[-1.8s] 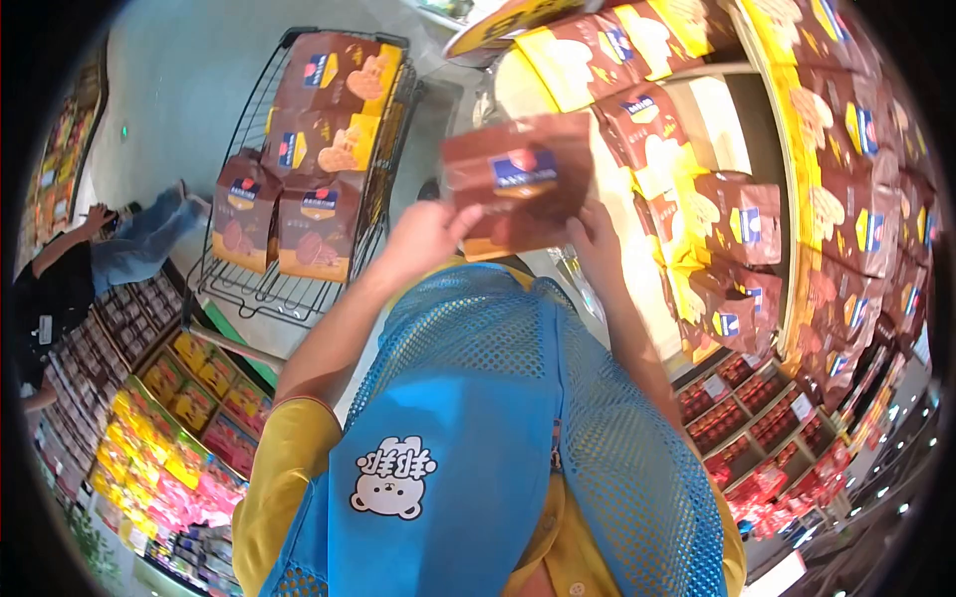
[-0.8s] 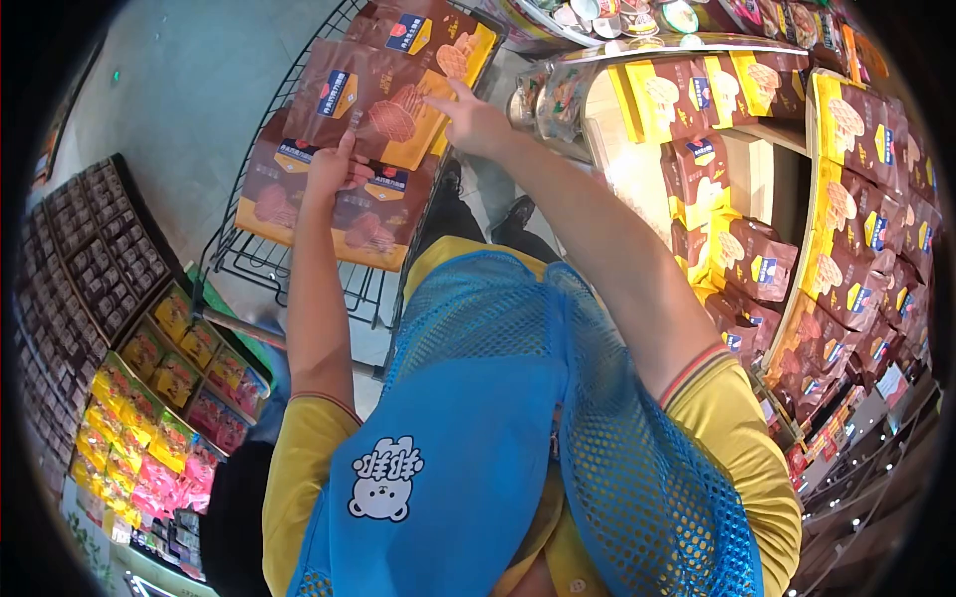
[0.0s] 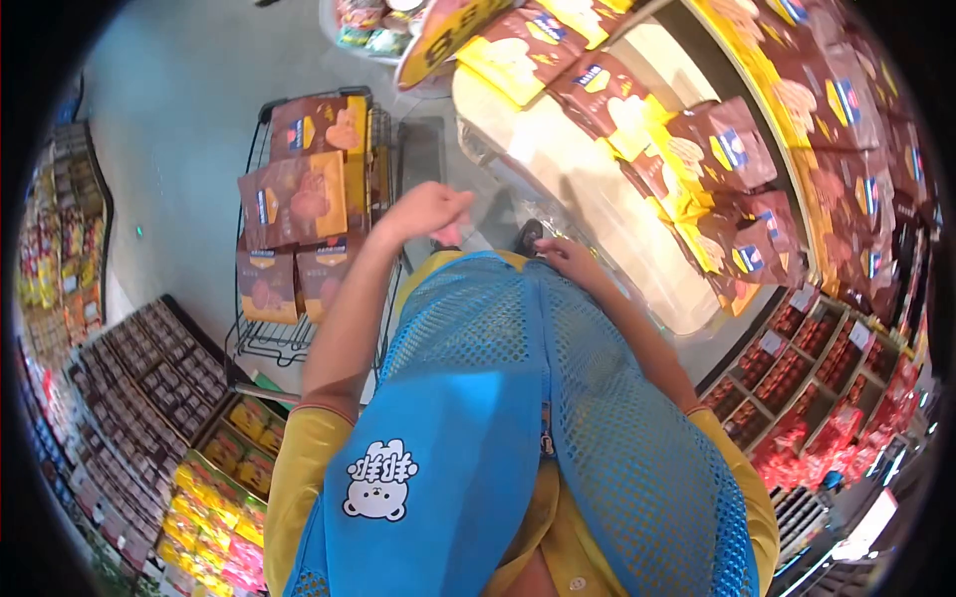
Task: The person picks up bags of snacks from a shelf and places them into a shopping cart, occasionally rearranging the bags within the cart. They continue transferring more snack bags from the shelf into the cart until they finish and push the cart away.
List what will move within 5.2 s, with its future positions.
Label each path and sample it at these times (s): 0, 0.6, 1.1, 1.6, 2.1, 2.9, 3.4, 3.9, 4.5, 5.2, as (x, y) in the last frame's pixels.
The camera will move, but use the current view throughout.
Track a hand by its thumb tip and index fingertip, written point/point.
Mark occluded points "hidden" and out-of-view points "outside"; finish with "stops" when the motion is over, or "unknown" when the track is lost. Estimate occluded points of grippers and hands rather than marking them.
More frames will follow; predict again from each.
brown snack bag with yellow band: (730, 257) (730, 257) (744, 261) (739, 251) (372, 185) (305, 299) stops
brown snack bag with yellow band: (714, 152) (714, 152) (714, 152) (714, 152) (714, 152) (714, 152) (714, 152) (714, 152) (717, 149) (517, 168)
left hand: (472, 197)/(464, 224) (683, 241)/(677, 226) (714, 259)/(705, 249) (697, 283)/(683, 276) (353, 248)/(360, 252) (332, 317)/(286, 306) (354, 292)/(324, 260) (615, 182)/(617, 155) (692, 142)/(678, 119) (491, 212)/(492, 195)
right hand: (547, 257)/(539, 243) (697, 290)/(697, 282) (713, 281)/(721, 273) (708, 277)/(715, 262) (451, 166)/(440, 132) (347, 282)/(329, 272) (500, 228)/(494, 217) (669, 234)/(683, 212) (695, 197)/(722, 188) (585, 196)/(595, 164)

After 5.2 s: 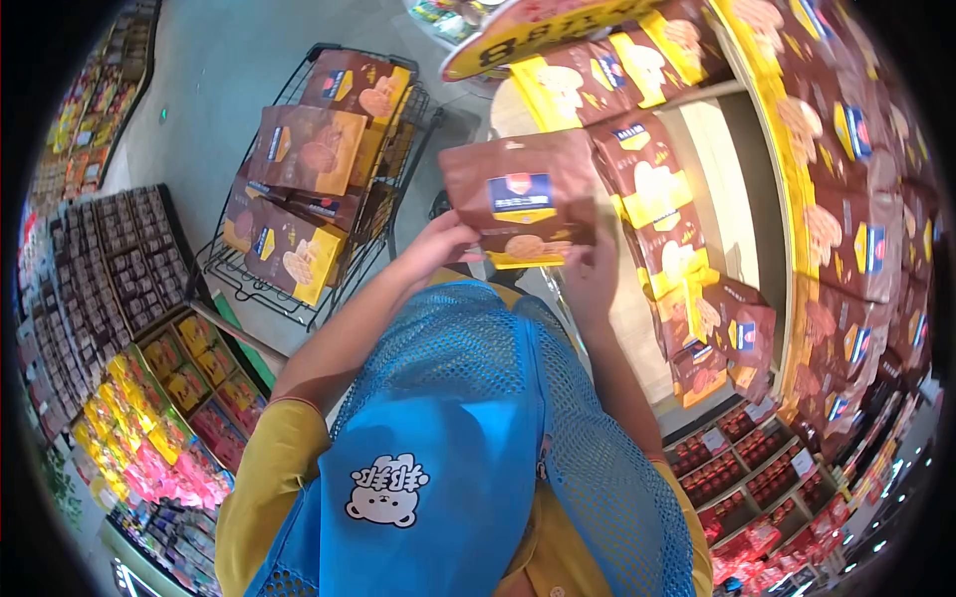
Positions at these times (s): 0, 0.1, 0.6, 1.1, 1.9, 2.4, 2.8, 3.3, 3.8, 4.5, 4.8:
brown snack bag with orange band: (309, 149) (309, 149) (309, 149) (309, 149) (309, 149) (309, 149) (316, 148) (340, 162) (397, 209) (442, 248) (442, 248)
brown snack bag with yellow band: (290, 254) (290, 254) (290, 254) (290, 254) (290, 254) (290, 254) (287, 248) (336, 277) (415, 338) (480, 386) (480, 386)
brown snack bag with yellow band: (520, 199) (464, 186) (330, 66) (332, 76) (359, 82) (359, 82) (356, 79) (360, 80) (398, 119) (427, 157) (427, 157)
black wire shopping cart: (309, 194) (309, 194) (309, 194) (309, 194) (309, 194) (309, 194) (307, 200) (329, 225) (393, 268) (443, 315) (443, 315)
left hand: (476, 233)/(484, 216) (422, 225)/(433, 209) (309, 108)/(312, 98) (312, 98)/(290, 75) (346, 145)/(343, 118) (299, 349)/(289, 334) (327, 365)/(315, 367) (406, 393)/(393, 382) (492, 420)/(477, 411) (593, 431)/(577, 417) (710, 351)/(714, 314)
right hand: (573, 249)/(595, 223) (517, 226)/(533, 197) (355, 59)/(359, 27) (348, 91)/(346, 58) (418, 163)/(412, 149) (516, 259)/(511, 249) (530, 324)/(524, 311) (547, 415)/(546, 402) (558, 445)/(555, 435) (685, 412)/(690, 399) (717, 400)/(729, 382)

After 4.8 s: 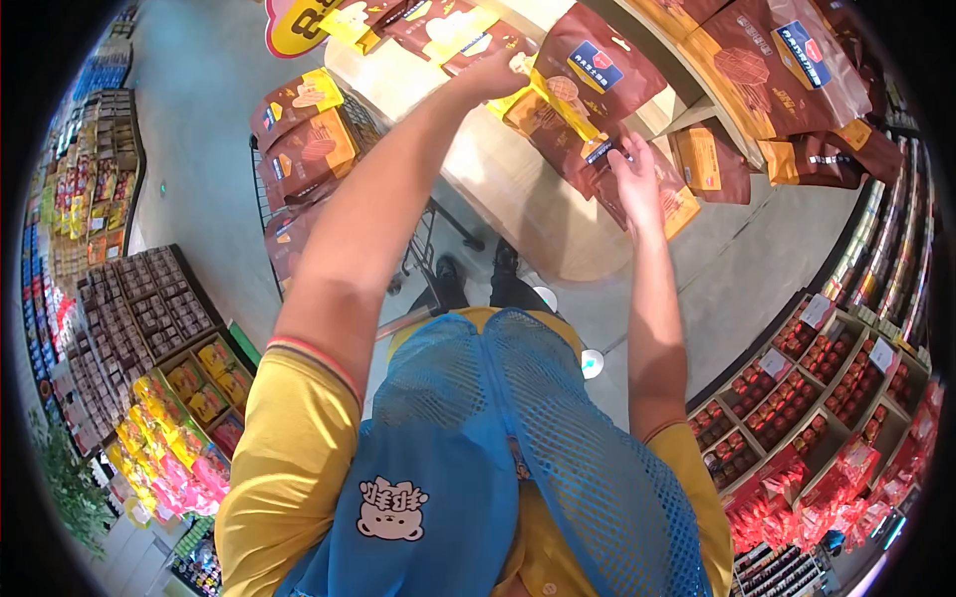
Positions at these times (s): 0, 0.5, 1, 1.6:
brown snack bag with yellow band: (590, 75) (596, 100) (289, 236) (274, 269)
left hand: (530, 81)/(519, 54) (541, 103)/(528, 77) (235, 268)/(231, 256) (274, 283)/(245, 275)
right hand: (612, 149)/(632, 134) (596, 150)/(611, 139) (297, 235)/(307, 232) (308, 288)/(304, 276)

